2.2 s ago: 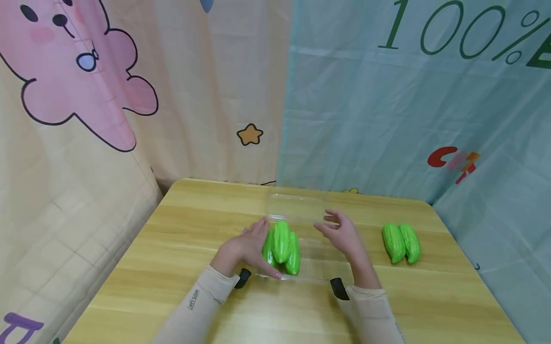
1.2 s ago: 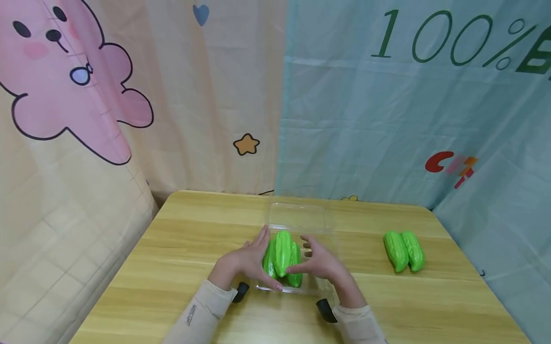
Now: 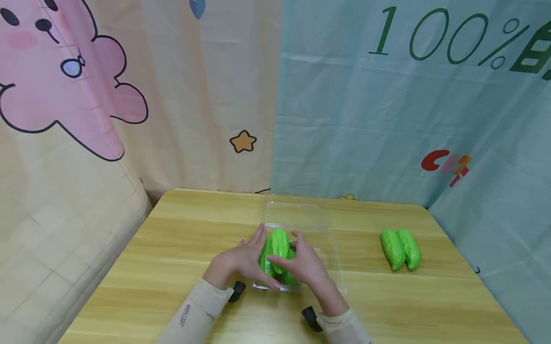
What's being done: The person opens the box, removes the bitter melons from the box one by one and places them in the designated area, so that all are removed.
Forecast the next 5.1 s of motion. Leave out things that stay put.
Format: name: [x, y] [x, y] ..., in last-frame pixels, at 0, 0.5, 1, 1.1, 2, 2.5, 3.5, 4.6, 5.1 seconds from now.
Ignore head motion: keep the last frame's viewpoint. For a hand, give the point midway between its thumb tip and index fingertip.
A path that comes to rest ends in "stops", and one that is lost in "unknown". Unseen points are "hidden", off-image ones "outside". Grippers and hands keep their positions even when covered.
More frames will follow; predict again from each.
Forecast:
green bitter melon: [280, 249] [279, 251] [279, 251] [282, 250] [308, 223] [327, 221] [357, 230] [377, 244] [377, 245]
right hand: [279, 245] [275, 250] [275, 250] [277, 247] [306, 224] [327, 222] [358, 231] [375, 245] [374, 242]

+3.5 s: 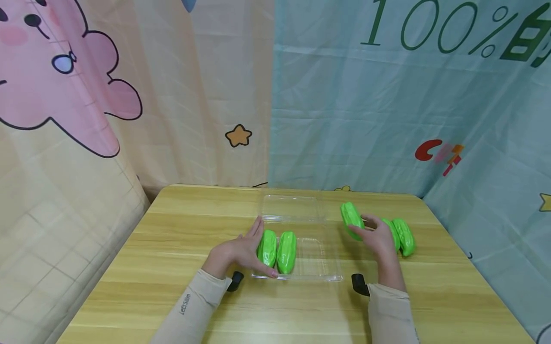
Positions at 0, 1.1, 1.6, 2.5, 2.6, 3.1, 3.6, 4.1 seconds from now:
green bitter melon: [353, 221] [373, 234] stops
right hand: [354, 222] [371, 235] [370, 232] [329, 215] [325, 217] [305, 228] [294, 234] [285, 242]

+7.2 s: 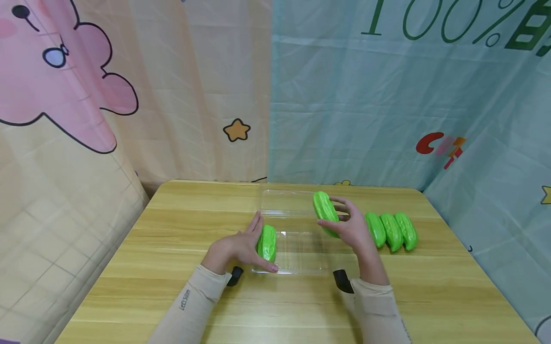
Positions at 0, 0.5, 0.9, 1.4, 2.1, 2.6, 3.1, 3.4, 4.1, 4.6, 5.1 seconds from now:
green bitter melon: [327, 214] [348, 219] [360, 226] stops
right hand: [324, 209] [344, 214] [358, 223] [361, 227] [360, 226] [359, 226] [362, 224] [361, 219] [341, 205] [318, 211] [301, 219]

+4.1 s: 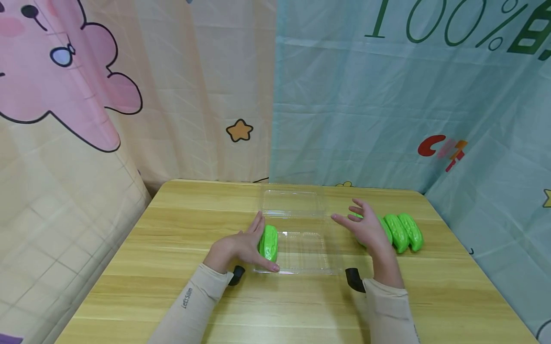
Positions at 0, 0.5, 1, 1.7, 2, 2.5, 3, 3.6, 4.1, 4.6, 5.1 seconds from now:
green bitter melon: [269, 244] [269, 244] [269, 244] [269, 244] [269, 244] [270, 242] [271, 241] [270, 242] [270, 242] [272, 240] [286, 227]
right hand: [343, 206] [320, 212] [303, 219] [279, 233] [272, 238] [269, 239] [268, 244] [266, 244] [267, 244] [269, 242] [284, 226]

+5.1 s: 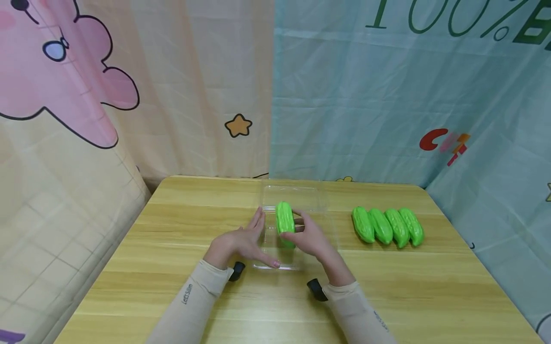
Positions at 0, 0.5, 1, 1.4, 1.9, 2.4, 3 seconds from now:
green bitter melon: [286, 224] [304, 210] [332, 207] [347, 213] [353, 222] [347, 224] [347, 224]
right hand: [284, 222] [304, 209] [331, 207] [346, 212] [352, 222] [345, 226] [345, 227]

